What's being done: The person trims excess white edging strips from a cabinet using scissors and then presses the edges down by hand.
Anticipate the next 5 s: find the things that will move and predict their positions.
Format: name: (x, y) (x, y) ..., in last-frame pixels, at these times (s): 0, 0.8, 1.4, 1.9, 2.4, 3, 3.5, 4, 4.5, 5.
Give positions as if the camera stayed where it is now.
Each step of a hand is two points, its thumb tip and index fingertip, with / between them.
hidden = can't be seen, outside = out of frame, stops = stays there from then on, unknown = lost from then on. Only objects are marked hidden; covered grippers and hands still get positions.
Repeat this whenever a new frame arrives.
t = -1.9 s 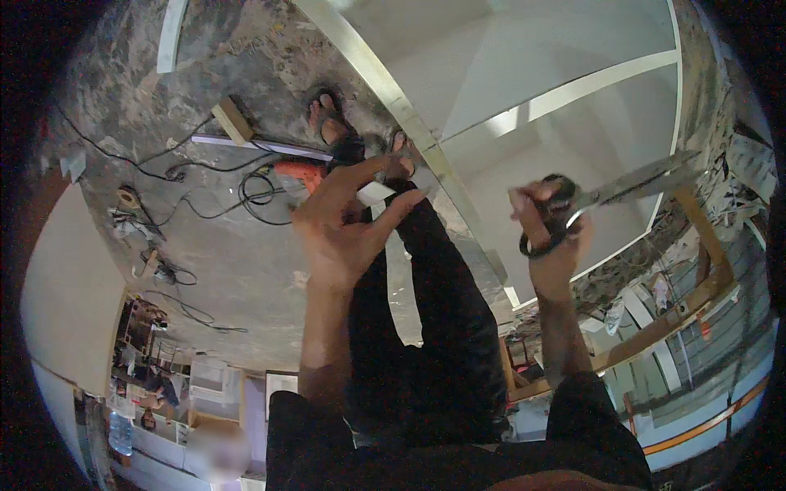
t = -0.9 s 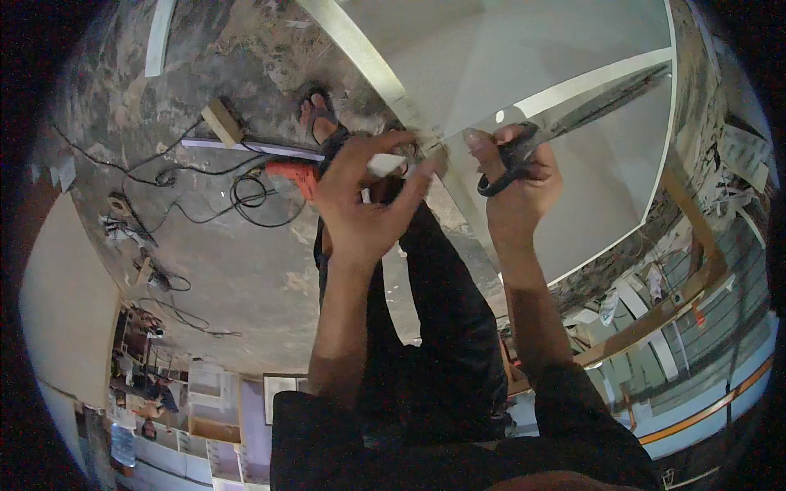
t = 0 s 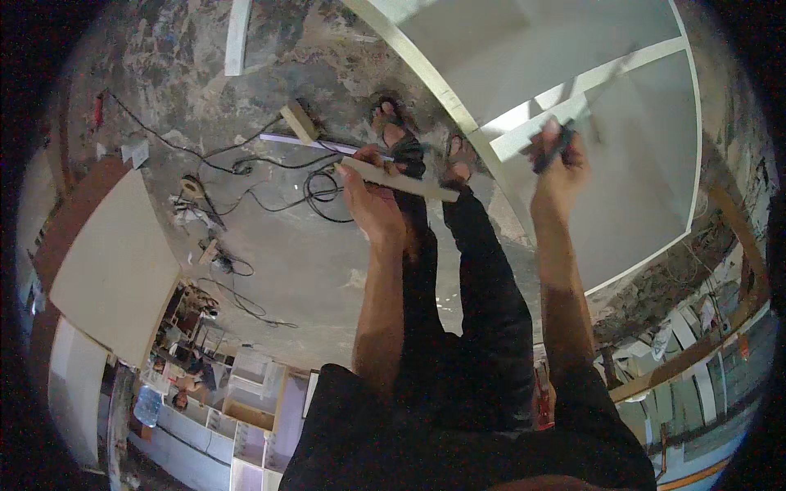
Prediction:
black-handled metal scissors: (575, 117) (579, 214) (570, 224) (573, 227) (556, 220) (539, 223) (544, 217) (553, 241) (435, 200) (403, 86)
short piece of edging strip: (399, 180) (316, 97) (278, 110) stops
left hand: (338, 165)/(367, 148) (374, 134)/(374, 112) (389, 106)/(382, 94) (497, 113)/(505, 92) (508, 115)/(496, 99) (506, 119)/(493, 97) (478, 110)/(497, 84) (472, 108)/(469, 118) (461, 91)/(467, 112) (484, 101)/(491, 124)
right hand: (550, 124)/(545, 134) (560, 222)/(555, 223) (538, 256)/(551, 241) (547, 262)/(559, 247) (528, 255)/(542, 244) (525, 267)/(537, 251) (530, 246)/(531, 244) (536, 242)/(521, 231) (419, 188)/(416, 194) (391, 55)/(378, 74)

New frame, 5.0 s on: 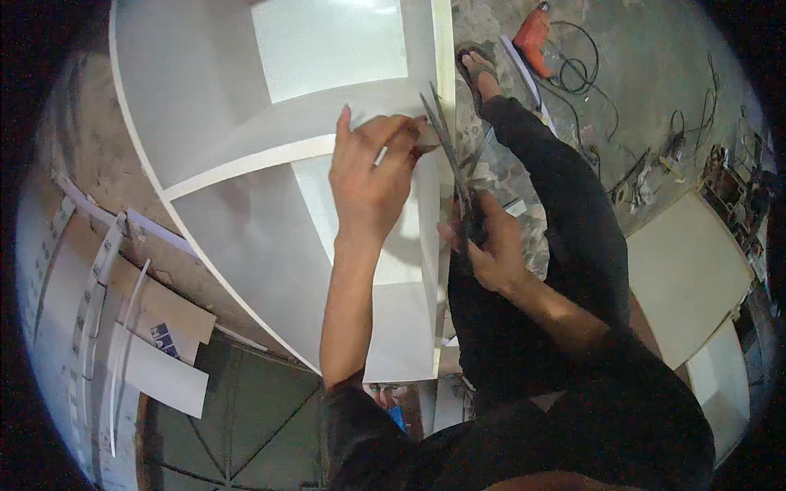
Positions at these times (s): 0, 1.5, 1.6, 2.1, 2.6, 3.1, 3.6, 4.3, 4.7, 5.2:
black-handled metal scissors: (459, 187) (454, 180) (455, 181) (454, 181) (456, 179) (453, 182) (451, 179) (585, 185) (562, 160) (519, 173)
left hand: (406, 144)/(416, 129) (411, 143)/(424, 124) (412, 144)/(425, 125) (411, 144)/(422, 127) (412, 141)/(423, 123) (414, 140)/(426, 124) (408, 145)/(420, 133) (415, 146)/(427, 123) (417, 141)/(422, 126) (418, 139)/(432, 125)
right hand: (449, 225)/(466, 212) (435, 216)/(461, 218) (433, 217)/(461, 219) (430, 216)/(462, 217) (433, 215)/(459, 216) (430, 216)/(455, 217) (430, 215)/(461, 216) (572, 161)/(565, 170) (562, 146)/(545, 160) (500, 190)/(496, 197)

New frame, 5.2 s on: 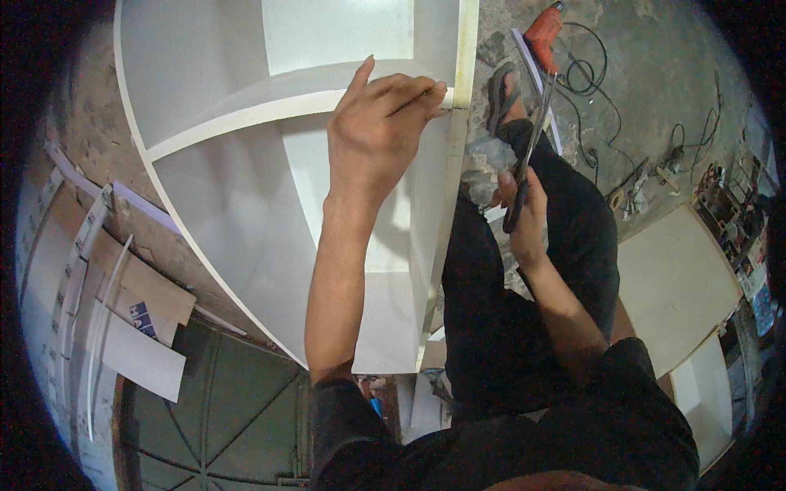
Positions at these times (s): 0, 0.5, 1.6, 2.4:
black-handled metal scissors: (528, 157) (528, 146) (613, 146) (700, 120)
left hand: (427, 107)/(445, 92) (436, 104)/(444, 102) (427, 113)/(420, 63) (532, 11)/(518, 6)
right hand: (507, 173)/(501, 181) (503, 159)/(503, 171) (574, 142)/(581, 149) (701, 138)/(687, 137)

